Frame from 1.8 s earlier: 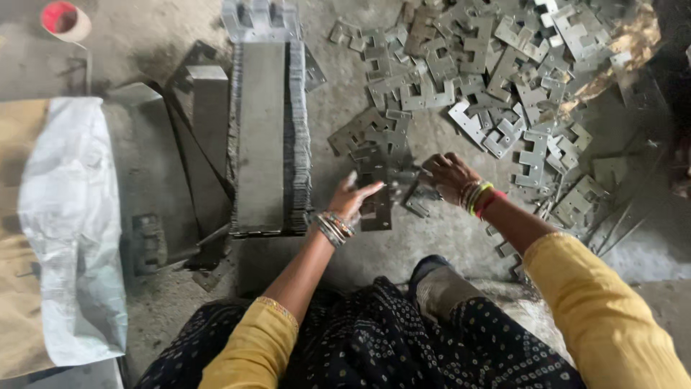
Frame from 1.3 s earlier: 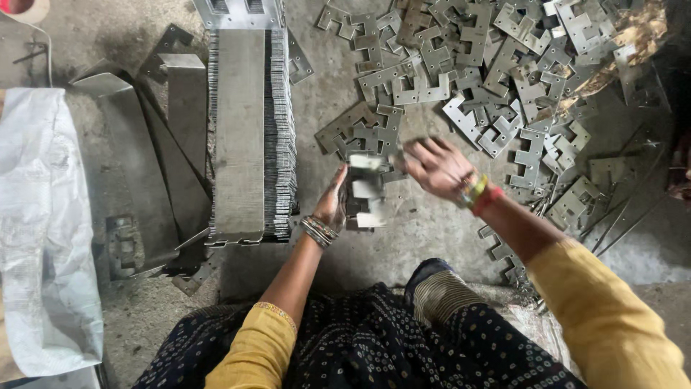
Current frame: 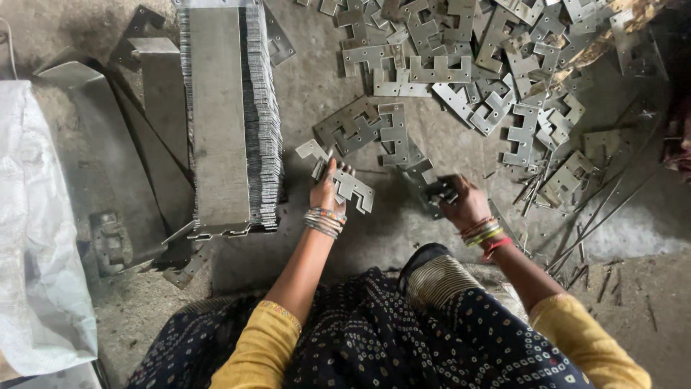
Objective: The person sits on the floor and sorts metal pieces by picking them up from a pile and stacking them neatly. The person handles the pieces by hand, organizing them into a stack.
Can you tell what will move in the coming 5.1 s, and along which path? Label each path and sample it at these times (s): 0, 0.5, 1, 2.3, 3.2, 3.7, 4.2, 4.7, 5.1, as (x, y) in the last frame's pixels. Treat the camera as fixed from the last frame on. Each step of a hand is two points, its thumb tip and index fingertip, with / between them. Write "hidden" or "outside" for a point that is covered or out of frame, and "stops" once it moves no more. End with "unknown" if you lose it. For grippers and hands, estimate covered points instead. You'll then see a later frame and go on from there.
first bunch of notched metal plates: (339, 178) (337, 177) (341, 175) (343, 187) (328, 188) (325, 183) (343, 176) (347, 174) (349, 169)
left hand: (333, 161)/(334, 159) (337, 163)/(326, 152) (343, 163)/(333, 152) (314, 163)/(323, 158) (305, 161)/(334, 161) (309, 162)/(327, 160) (316, 149)/(352, 155) (321, 151)/(352, 153) (337, 149)/(356, 148)
right hand: (436, 198)/(442, 181) (430, 226)/(434, 212) (387, 217)/(388, 199) (404, 140)/(417, 120) (364, 120)/(341, 107) (368, 157)/(357, 137) (406, 149)/(411, 117) (421, 109)/(421, 80) (433, 103)/(428, 81)

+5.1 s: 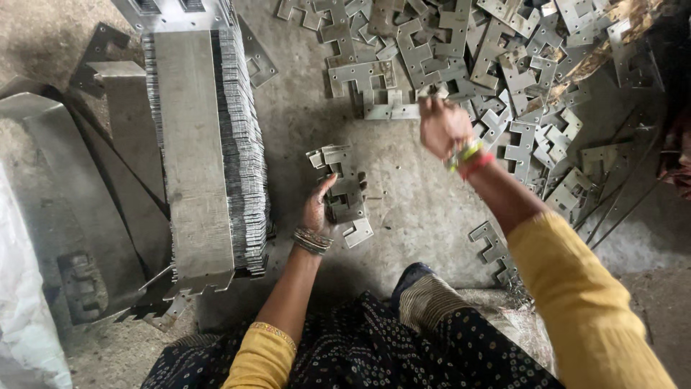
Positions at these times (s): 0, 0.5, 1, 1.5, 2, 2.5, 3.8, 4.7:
long thin metal rods: (620, 194) (620, 194) (620, 194) (620, 194) (620, 194) (620, 194) hidden outside
grey notched metal plate: (361, 76) (361, 76) (359, 78) (383, 134) hidden hidden hidden hidden
left hand: (330, 173)/(350, 170) (323, 174)/(342, 175) (325, 181)/(329, 173) (327, 180)/(340, 174) (329, 186)/(339, 175) (344, 188)/(349, 180) (346, 188)/(342, 180) (344, 193)/(342, 185)
right hand: (426, 120)/(420, 98) (397, 118)/(388, 91) (380, 95)/(357, 68) (394, 156)/(386, 127) (400, 137)/(388, 131) (474, 109)/(500, 71) (552, 69)/(558, 70) (494, 59)/(495, 46)

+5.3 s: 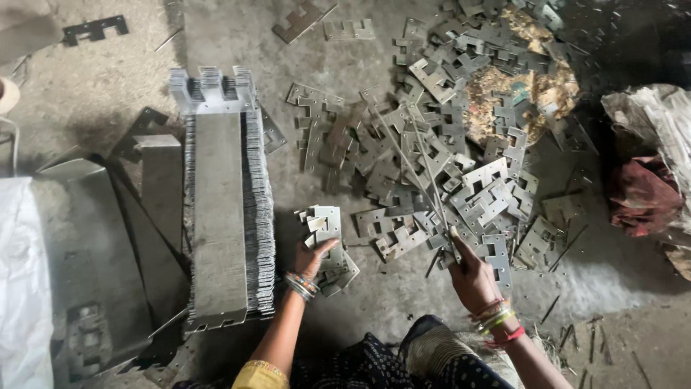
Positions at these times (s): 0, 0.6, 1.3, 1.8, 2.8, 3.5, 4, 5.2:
first bunch of notched metal plates: (328, 246) (332, 250) (337, 265) (346, 263) (353, 244) (358, 247) (347, 250) (328, 261)
long thin metal rods: (419, 173) (352, 82) (486, 123) (448, 140) (501, 199) stops
left hand: (334, 242)/(329, 233) (336, 246)/(327, 231) (334, 264)/(339, 256) (348, 261)/(349, 253) (337, 233)/(345, 228) (332, 228)/(333, 217) (316, 230)/(321, 216) (312, 243)/(327, 239)
right hand: (447, 257)/(453, 231) (370, 136)/(374, 123) (482, 154)/(490, 143) (454, 218)/(462, 198) (434, 205)/(449, 193) (402, 222)/(411, 200) (404, 219)/(395, 205) (382, 200)/(375, 186)

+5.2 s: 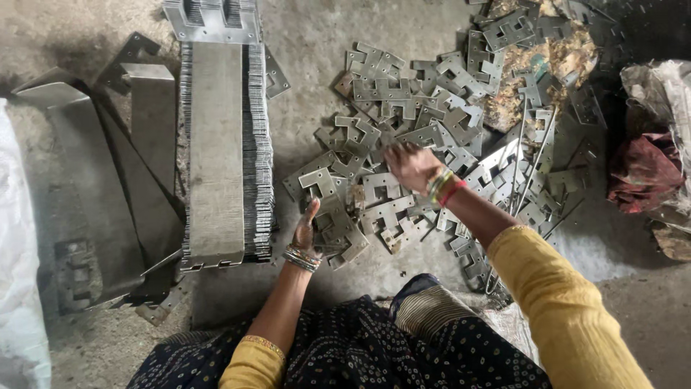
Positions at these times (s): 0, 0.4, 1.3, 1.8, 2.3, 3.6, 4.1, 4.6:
first bunch of notched metal plates: (333, 219) (333, 213) (338, 213) (337, 214) (336, 216) (338, 218) (269, 84) (205, 50)
left hand: (318, 200)/(333, 197) (324, 203)/(333, 203) (324, 199)/(339, 196) (321, 201)/(332, 198) (306, 194)/(334, 190) (324, 193)/(340, 179) (262, 111)/(255, 74) (106, 12)/(113, 4)
right hand: (394, 160)/(388, 144) (395, 183)/(376, 164) (429, 157)/(419, 142) (389, 155)/(406, 135) (394, 173)/(391, 151) (347, 159)/(317, 127) (286, 107)/(293, 29) (260, 84)/(278, 25)

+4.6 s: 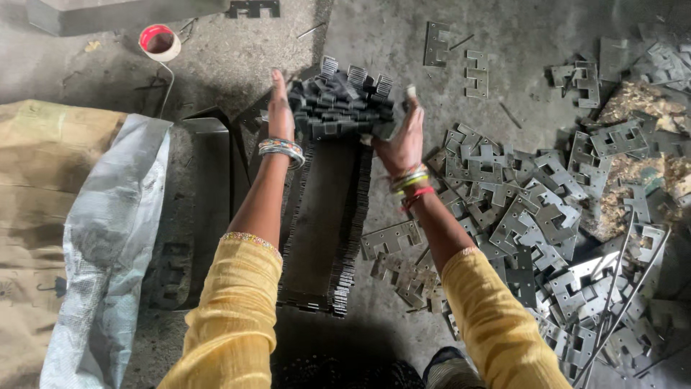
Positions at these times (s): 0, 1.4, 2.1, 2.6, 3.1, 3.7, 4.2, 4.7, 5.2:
first bunch of notched metal plates: (343, 110) (358, 110) stops
left hand: (277, 75)/(276, 70) (307, 77)/(318, 72) (283, 44)/(273, 26) (442, 211)/(428, 210) (404, 179)/(416, 192) (410, 195)/(431, 204) (417, 202)/(420, 203) (403, 212)/(409, 197) (420, 213)/(426, 216)
right hand: (367, 140)/(395, 99) (352, 149)/(405, 96) (476, 142)/(498, 102) (503, 202)/(497, 191) (473, 183)/(466, 166) (500, 178)/(488, 152) (519, 207)/(495, 194) (500, 198)/(487, 182) (497, 202)/(482, 179)

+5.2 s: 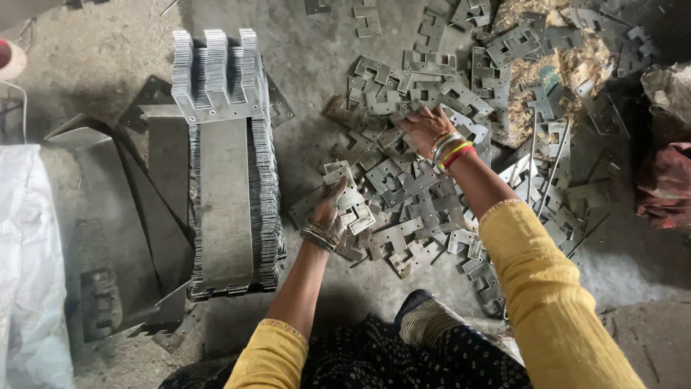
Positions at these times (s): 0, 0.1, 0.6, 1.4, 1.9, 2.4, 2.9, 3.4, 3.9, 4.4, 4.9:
second bunch of notched metal plates: (348, 198) (348, 200) (346, 191) (330, 194) (332, 196) (330, 196) (337, 190) (328, 200) (329, 199) (336, 209) (337, 220)
left hand: (345, 178)/(354, 179) (345, 181)/(353, 181) (332, 173)/(339, 169) (304, 171)/(320, 168) (300, 178)/(325, 171) (287, 181)/(324, 176) (297, 180)/(318, 172) (285, 181)/(304, 175) (286, 184)/(306, 180) (298, 187)/(307, 189) (303, 192)/(324, 189)
right hand: (420, 146)/(402, 127) (424, 146)/(405, 124) (378, 145)/(378, 123) (402, 136)/(385, 120) (385, 135)/(389, 124) (357, 148)/(350, 143) (404, 133)/(406, 131) (368, 168)/(348, 143) (378, 147)/(369, 124) (406, 173)/(383, 170) (385, 161)/(364, 156)

